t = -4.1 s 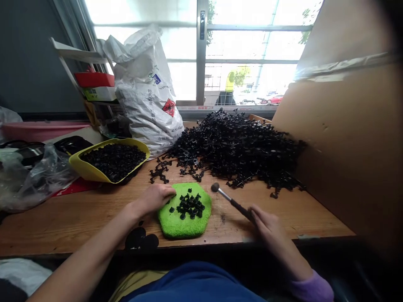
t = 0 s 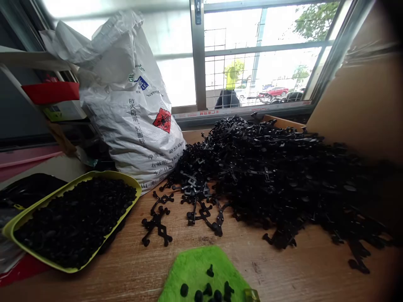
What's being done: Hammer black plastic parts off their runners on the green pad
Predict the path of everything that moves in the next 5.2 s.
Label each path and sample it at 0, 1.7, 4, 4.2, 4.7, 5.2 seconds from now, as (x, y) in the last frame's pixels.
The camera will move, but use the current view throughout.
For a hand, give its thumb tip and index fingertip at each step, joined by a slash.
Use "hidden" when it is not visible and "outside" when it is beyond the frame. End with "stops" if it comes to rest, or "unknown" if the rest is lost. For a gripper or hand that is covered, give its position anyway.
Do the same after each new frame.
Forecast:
black plastic runner: (156, 225) (156, 225) outside (158, 301) outside outside

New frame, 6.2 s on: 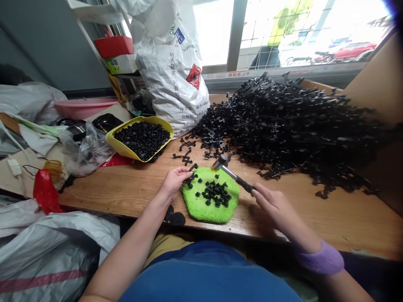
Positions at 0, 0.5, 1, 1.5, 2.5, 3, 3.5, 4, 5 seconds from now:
small hammer with yellow tip: (241, 182) (240, 183) (233, 175) (229, 173) (251, 189) (278, 188) (271, 188) (271, 189) (274, 191)
black plastic runner: (191, 175) (194, 178) (194, 177) (194, 178) (154, 192) hidden hidden hidden hidden
black plastic runner: (183, 157) (183, 157) (183, 157) (183, 157) (183, 157) (183, 157) (187, 153) (167, 176) (165, 175)
left hand: (195, 174)/(190, 172) (199, 174)/(196, 174) (198, 173)/(195, 173) (198, 174)/(194, 174) (155, 188)/(155, 187) (95, 251)/(81, 265) (190, 161)/(189, 157) (162, 175)/(170, 172) (206, 180)/(209, 182)
right hand: (255, 191)/(248, 195) (256, 194)/(249, 198) (248, 186)/(249, 196) (241, 184)/(242, 193) (266, 203)/(264, 212) (286, 203)/(278, 211) (280, 202)/(273, 208) stops

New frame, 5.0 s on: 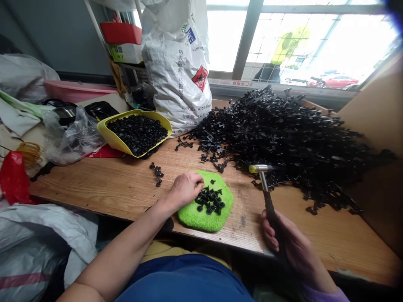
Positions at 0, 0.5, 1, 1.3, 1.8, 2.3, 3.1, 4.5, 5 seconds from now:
small hammer with yellow tip: (268, 201) (267, 199) (266, 198) (265, 197) (262, 198) (211, 198) (233, 188) (227, 184) (222, 186)
black plastic runner: (157, 174) (155, 169) (175, 184) (181, 186) (181, 187) (178, 187) (180, 183) (186, 184) (186, 184)
left hand: (201, 183)/(203, 186) (166, 168)/(161, 173) (178, 180)/(177, 177) (183, 181)/(181, 179) (185, 181)/(179, 181) (184, 181)/(176, 180) (188, 179)/(185, 178) (195, 180)/(194, 179) (197, 180)/(193, 180)
right hand: (277, 215)/(266, 217) (274, 214)/(264, 216) (274, 215)/(263, 215) (273, 215)/(263, 215) (269, 214)/(262, 218) (233, 215)/(234, 221) (243, 210)/(242, 216) (239, 201)/(240, 209) (236, 202)/(236, 208)

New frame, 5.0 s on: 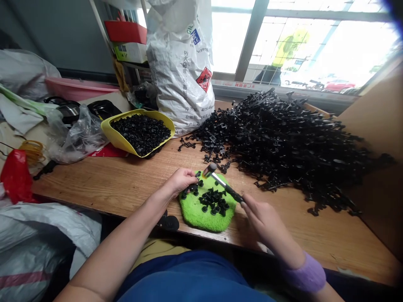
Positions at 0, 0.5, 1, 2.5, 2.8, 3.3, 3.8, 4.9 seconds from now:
small hammer with yellow tip: (227, 188) (264, 204) (271, 202) (281, 204) (280, 203) (280, 205) (285, 203) (282, 203)
black plastic runner: hidden hidden hidden hidden hidden (215, 157) (207, 155) (179, 159)
right hand: (242, 204)/(241, 209) (276, 224)/(271, 227) (281, 219)/(271, 223) (286, 224)/(277, 222) (286, 224)/(277, 222) (288, 222)/(277, 222) (291, 223)/(281, 220) (288, 221)/(276, 219)

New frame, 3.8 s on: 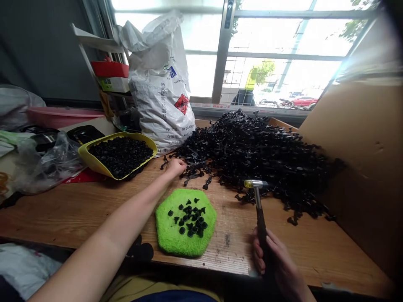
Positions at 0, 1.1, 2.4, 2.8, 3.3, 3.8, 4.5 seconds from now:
small hammer with yellow tip: (260, 216) (257, 216) (231, 217) (195, 218) (194, 216) (207, 211) (217, 219)
black plastic runner: (188, 172) (156, 180) (163, 210) (163, 210) (162, 209) (163, 208) (169, 207)
left hand: (185, 169)/(186, 170) (157, 176)/(156, 176) (166, 203)/(163, 203) (166, 203)/(161, 204) (166, 203)/(159, 204) (169, 202)/(167, 202) (179, 203)/(177, 203)
right hand: (267, 237)/(258, 236) (264, 236)/(254, 235) (241, 246)/(237, 240) (217, 234)/(217, 237) (211, 232)/(216, 240) (220, 230)/(217, 234) (230, 239)/(227, 247)

